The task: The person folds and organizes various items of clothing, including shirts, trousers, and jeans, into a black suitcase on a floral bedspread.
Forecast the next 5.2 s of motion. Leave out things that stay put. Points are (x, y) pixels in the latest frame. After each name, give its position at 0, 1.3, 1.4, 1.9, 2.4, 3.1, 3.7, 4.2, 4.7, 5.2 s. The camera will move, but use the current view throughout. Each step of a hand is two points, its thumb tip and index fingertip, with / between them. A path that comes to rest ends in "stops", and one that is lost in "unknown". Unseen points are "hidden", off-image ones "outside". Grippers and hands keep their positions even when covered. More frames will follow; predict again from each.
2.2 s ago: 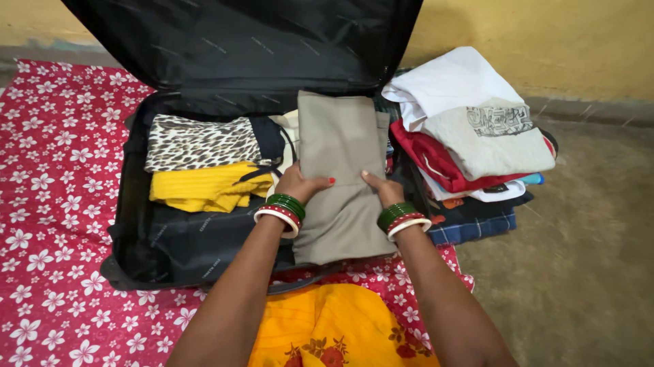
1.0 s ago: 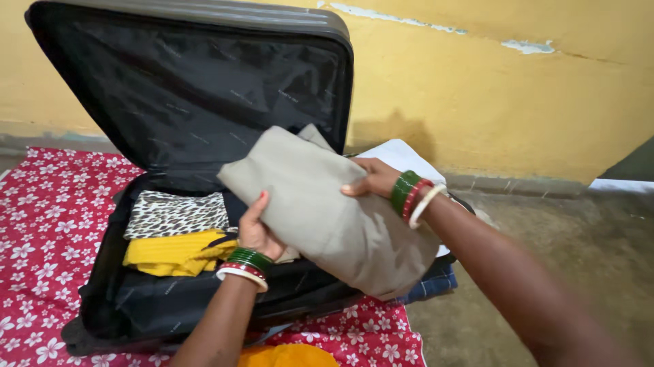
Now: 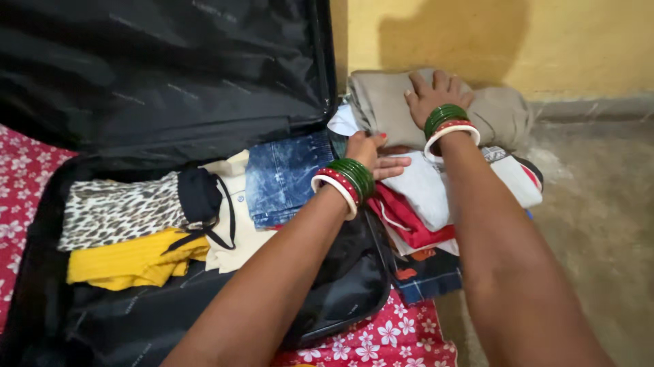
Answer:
folded khaki trousers: (439, 107) (423, 129) stops
blue acid-wash jeans: (289, 178) (289, 178) (289, 178) (290, 206) (283, 192) (254, 255) (256, 268) (226, 283) (237, 291) (200, 292)
left hand: (383, 131)/(384, 133) (275, 176)/(279, 171) (247, 181)/(253, 181) (268, 221)/(261, 206) (255, 234)/(252, 216) (241, 252)/(239, 253) (243, 274)/(224, 260) (259, 255)/(233, 222) (194, 244)/(196, 241) (101, 261)/(72, 240)
right hand: (404, 94)/(409, 73) (358, 157)/(358, 131) (336, 175)/(337, 154) (287, 237)/(287, 194) (276, 218)/(285, 185) (271, 256)/(281, 251) (285, 261)/(286, 249) (256, 272)/(254, 267) (305, 257)/(319, 242) (286, 258)/(315, 226)

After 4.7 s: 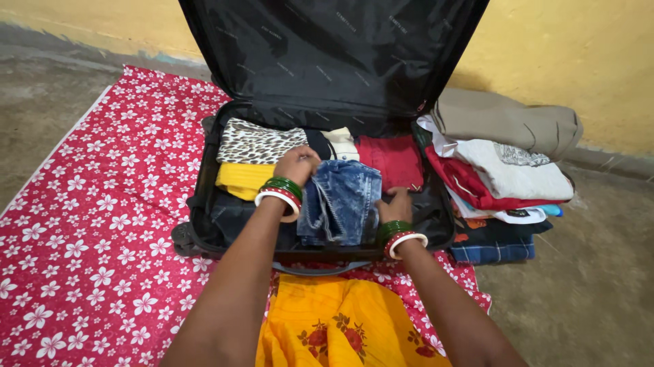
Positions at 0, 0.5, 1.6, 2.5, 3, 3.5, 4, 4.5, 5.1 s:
blue acid-wash jeans: (342, 202) (310, 201) (343, 202) (328, 201) (318, 195) (311, 193) (305, 193) (325, 177) (363, 154)
left hand: (319, 162)/(318, 162) (252, 161)/(234, 143) (277, 169)/(278, 166) (309, 199)/(301, 198) (281, 185)/(266, 184) (276, 175)/(267, 186) (285, 170)/(265, 173) (302, 162)/(288, 150) (333, 133)/(323, 124)
right hand: (377, 202)/(389, 193) (358, 203)/(384, 184) (393, 190)/(398, 177) (358, 191)/(363, 187) (335, 194)/(337, 188) (319, 195)/(326, 174) (333, 188)/(325, 173) (347, 163)/(346, 153) (381, 151)/(383, 138)

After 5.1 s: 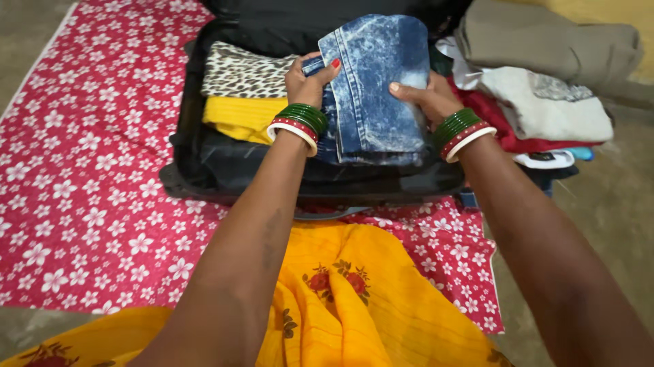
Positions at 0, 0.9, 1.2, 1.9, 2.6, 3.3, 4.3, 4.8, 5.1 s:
blue acid-wash jeans: (373, 92) (487, 105) (579, 55) (549, 85) (542, 84) stops
red embroidered trousers: (396, 91) (396, 91) (396, 91) (396, 91) (396, 91) (388, 103) (394, 48) (324, 134) (321, 141)
left hand: (337, 67)/(324, 56) (430, 88)/(414, 78) (507, 46)/(481, 25) (492, 112)/(497, 65) (330, 100)/(326, 87) (320, 139)/(321, 141) (312, 136)/(313, 140) (274, 106)/(292, 111) (276, 120)/(279, 133)
right hand: (395, 88)/(396, 72) (500, 88)/(498, 72) (586, 51)/(586, 37) (547, 75)/(585, 44) (416, 96)/(417, 89) (387, 121)/(391, 74) (404, 54)/(406, 40) (375, 120)/(368, 127) (363, 132)/(369, 127)

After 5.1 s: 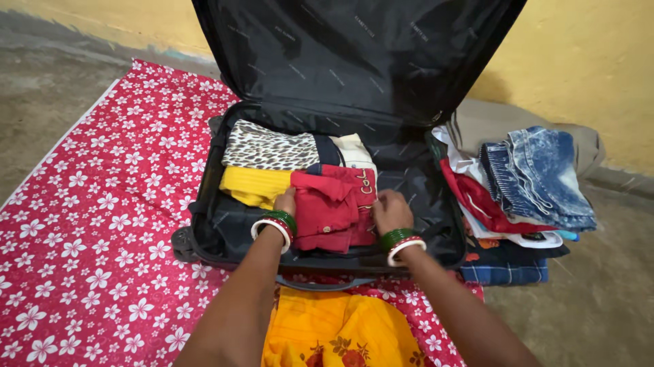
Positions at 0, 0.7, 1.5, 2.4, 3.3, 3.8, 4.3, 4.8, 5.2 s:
red embroidered trousers: (333, 208) (347, 215) (362, 213) (338, 211) (349, 208) (325, 209) (325, 214) (325, 213) (356, 213)
left hand: (292, 185)/(292, 197) (320, 193)/(322, 189) (337, 206)/(334, 202) (302, 211)/(289, 202) (291, 192)/(290, 174) (284, 196)/(281, 190) (284, 201)/(278, 195) (283, 200)/(276, 197) (323, 220)/(318, 216)
right hand: (374, 204)/(379, 200) (373, 210)/(373, 203) (361, 220)/(384, 200) (357, 196)/(364, 188) (425, 191)/(421, 179) (329, 195)/(329, 179) (339, 216)/(333, 196) (368, 209)/(372, 207) (375, 191)/(396, 181)

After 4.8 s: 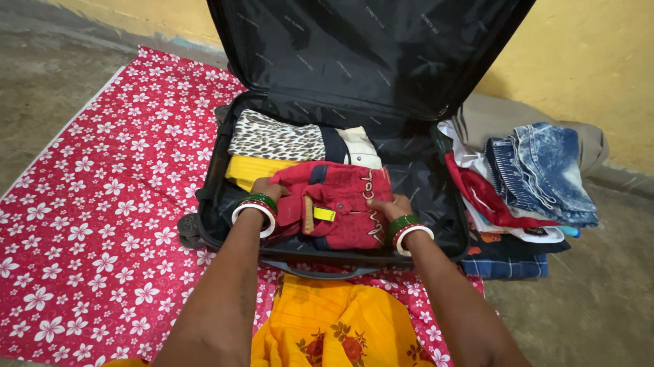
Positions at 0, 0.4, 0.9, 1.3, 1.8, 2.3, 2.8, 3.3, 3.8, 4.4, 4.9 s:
red embroidered trousers: (329, 205) (359, 205) (336, 207) (338, 213) (364, 198) (412, 168) (562, 92) (521, 85) (524, 86) (520, 107) (514, 112)
left hand: (287, 190)/(280, 187) (327, 211)/(321, 207) (316, 186)/(323, 188) (313, 191)/(318, 191) (348, 180)/(341, 160) (385, 153)/(378, 135) (527, 123)/(503, 67) (513, 102)/(507, 88) (501, 130)/(503, 105) (397, 164)/(401, 140) (312, 165)/(306, 152)
right hand: (372, 201)/(377, 200) (381, 184)/(402, 174) (330, 224)/(325, 209) (351, 210)/(363, 194) (372, 189)/(374, 178) (425, 164)/(427, 145) (560, 105)/(553, 97) (505, 93)/(509, 97) (506, 89)/(525, 72) (489, 128)/(513, 105) (363, 167)/(363, 155)

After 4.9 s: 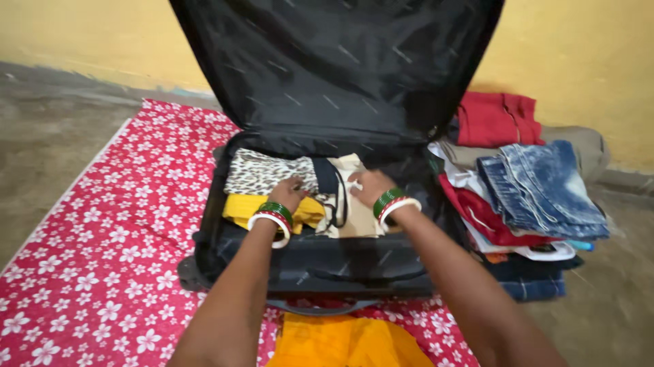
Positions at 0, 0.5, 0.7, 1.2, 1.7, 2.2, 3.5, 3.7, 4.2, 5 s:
cream buttoned trousers: (350, 199) (347, 198) (348, 201) (375, 213) (338, 154) (336, 215) (335, 222) stops
left hand: (306, 191)/(300, 179) (284, 203)/(289, 201) (292, 212)/(296, 213) (317, 225)/(319, 224) (303, 187)/(333, 192) (320, 213)/(318, 219) (294, 226)/(292, 225) (298, 223)/(298, 221) (296, 225)/(296, 221) (296, 220)/(294, 211)
right hand: (351, 188)/(352, 178) (346, 218)/(365, 180) (349, 215)/(371, 188) (381, 214)/(382, 200) (370, 174)/(362, 153) (339, 217)/(355, 205) (388, 224)/(393, 211) (341, 224)/(351, 200) (310, 247)/(323, 202) (348, 210)/(351, 205)

